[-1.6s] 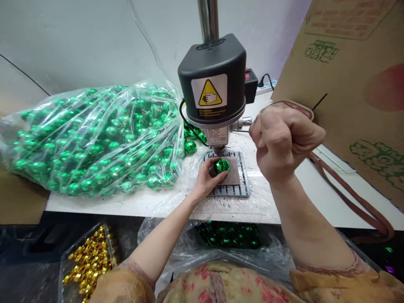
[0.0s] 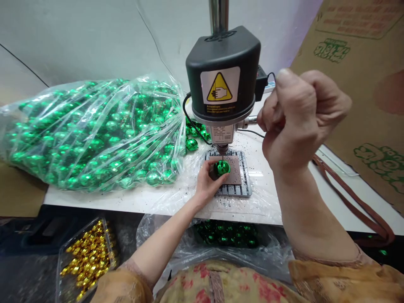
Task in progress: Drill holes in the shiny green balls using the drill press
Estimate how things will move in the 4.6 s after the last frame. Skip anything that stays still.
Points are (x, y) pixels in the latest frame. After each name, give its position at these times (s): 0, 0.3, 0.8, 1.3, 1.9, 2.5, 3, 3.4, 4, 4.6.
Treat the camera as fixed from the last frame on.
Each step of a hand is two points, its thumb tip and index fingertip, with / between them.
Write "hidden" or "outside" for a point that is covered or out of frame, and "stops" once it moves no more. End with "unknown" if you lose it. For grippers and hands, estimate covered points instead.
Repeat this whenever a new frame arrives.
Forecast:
drill press feed lever: (260, 120) (261, 121) (259, 120) (261, 119) (262, 121) (265, 121) (264, 121) (260, 123) (257, 126) (256, 129)
shiny green ball: (222, 168) (240, 232) hidden hidden hidden hidden hidden hidden hidden hidden
shiny green ball: (191, 145) (191, 145) (192, 144) (195, 143) (196, 148) (221, 163) (227, 166) (225, 166) stops
left hand: (229, 173)/(220, 163) (248, 253)/(248, 236) (199, 144)/(197, 140) (203, 143)/(197, 136) (193, 143)/(193, 141) (222, 165)/(217, 155) (229, 171)/(223, 157) stops
right hand: (275, 79)/(285, 127) (279, 74)/(288, 121) (281, 79)/(283, 129) (282, 86)/(280, 132) (284, 92)/(279, 133) (286, 91)/(280, 134) (286, 91)/(283, 133) (276, 115)/(283, 152) (266, 136)/(278, 160) (258, 148)/(274, 168)

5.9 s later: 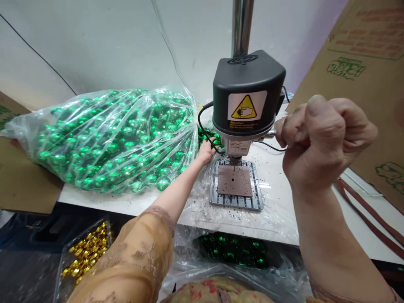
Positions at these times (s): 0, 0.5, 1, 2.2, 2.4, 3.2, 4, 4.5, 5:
drill press feed lever: (276, 133) (276, 135) (281, 138) (282, 138) (280, 139) (277, 141) (281, 136) (278, 135) (282, 133)
shiny green ball: hidden (203, 156) (222, 171) (234, 176) (234, 176) (234, 176) (243, 223) hidden hidden
left hand: (220, 146)/(217, 139) (199, 147)/(203, 147) (226, 174)/(222, 161) (239, 183)/(233, 168) (239, 183)/(234, 168) (240, 183)/(234, 168) (248, 237)/(249, 217) (206, 154)/(210, 149) (211, 147)/(210, 141)
right hand: (309, 101)/(309, 139) (313, 106)/(305, 144) (312, 107)/(304, 147) (307, 125)/(307, 162) (306, 135)/(305, 168) (283, 157)/(302, 180) (306, 86)/(309, 131) (308, 90)/(309, 133) (313, 91)/(311, 135)

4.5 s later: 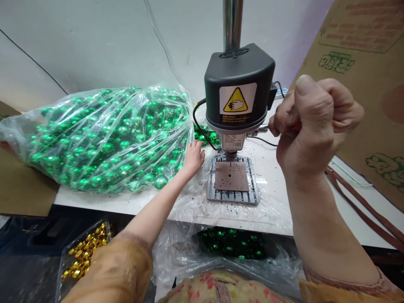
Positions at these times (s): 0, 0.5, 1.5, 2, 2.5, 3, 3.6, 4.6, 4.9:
shiny green ball: hidden (201, 139) (226, 166) (231, 172) (231, 172) (231, 172) (231, 171) hidden hidden
left hand: (203, 151)/(207, 146) (208, 144)/(206, 138) (228, 166)/(222, 159) (236, 178)/(230, 164) (237, 178)/(230, 165) (236, 178)/(229, 165) (236, 178)/(229, 165) (211, 165)/(214, 162) (206, 145)/(207, 141)
right hand: (297, 82)/(299, 126) (300, 82)/(301, 127) (302, 89)/(297, 135) (300, 92)/(299, 136) (294, 121)/(296, 156) (281, 138)/(291, 166) (271, 154)/(289, 175) (297, 94)/(296, 136) (296, 98)/(296, 138)

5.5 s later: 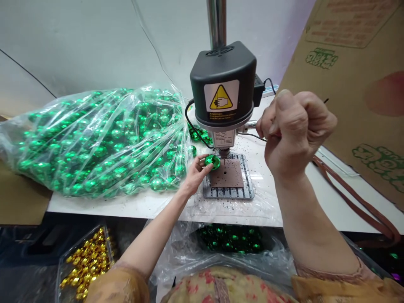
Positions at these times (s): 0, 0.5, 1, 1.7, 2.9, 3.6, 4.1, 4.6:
shiny green ball: (212, 162) (223, 166) (225, 168) (225, 169) (222, 172) hidden hidden hidden
shiny green ball: (193, 151) (193, 151) (193, 151) (193, 151) (193, 151) (197, 153) (200, 154) (216, 165)
left hand: (212, 163)/(209, 155) (227, 172)/(221, 159) (231, 175)/(224, 160) (232, 175)/(224, 161) (230, 177)/(221, 166) (199, 158)/(204, 151) (199, 149)/(198, 146) (218, 167)/(211, 157)
right hand: (280, 96)/(280, 136) (281, 100)/(274, 135) (279, 105)/(282, 139) (268, 134)/(278, 160) (272, 87)/(279, 130) (279, 87)/(279, 128) (280, 91)/(282, 135) (285, 96)/(278, 135)

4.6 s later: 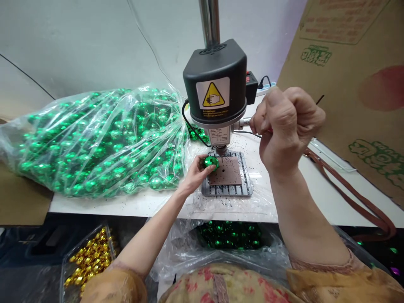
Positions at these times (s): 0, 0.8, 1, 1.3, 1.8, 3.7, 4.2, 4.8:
shiny green ball: (211, 162) (224, 166) (223, 166) (223, 166) (222, 165) hidden hidden hidden
shiny green ball: hidden hidden hidden hidden hidden hidden (195, 145) (206, 165)
left hand: (215, 165)/(209, 156) (228, 173)/(222, 159) (228, 173)/(222, 159) (229, 173)/(222, 159) (228, 173)/(222, 159) (199, 145)/(202, 140) (201, 147)/(196, 140) (199, 155)/(205, 154)
right hand: (271, 93)/(269, 130) (268, 91)/(270, 131) (264, 94)/(273, 134) (266, 116)/(277, 147) (260, 130)/(271, 157) (267, 64)/(273, 110) (263, 74)/(272, 116) (264, 80)/(271, 122)

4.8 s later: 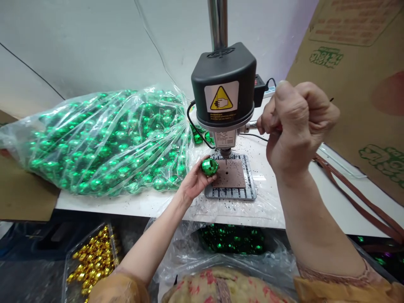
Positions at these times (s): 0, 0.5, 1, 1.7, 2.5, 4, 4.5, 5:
shiny green ball: (210, 167) (219, 168) (225, 168) (227, 169) (227, 170) hidden hidden hidden
left hand: (203, 157)/(209, 156) (223, 170)/(218, 160) (230, 173)/(223, 159) (232, 176)/(226, 161) (232, 176)/(225, 162) (224, 225)/(230, 216) unknown
right hand: (276, 84)/(280, 126) (283, 81)/(279, 127) (279, 84)/(282, 128) (275, 117)/(284, 151) (264, 141)/(279, 165) (275, 91)/(281, 129) (274, 96)/(275, 129) (274, 101)/(277, 138)

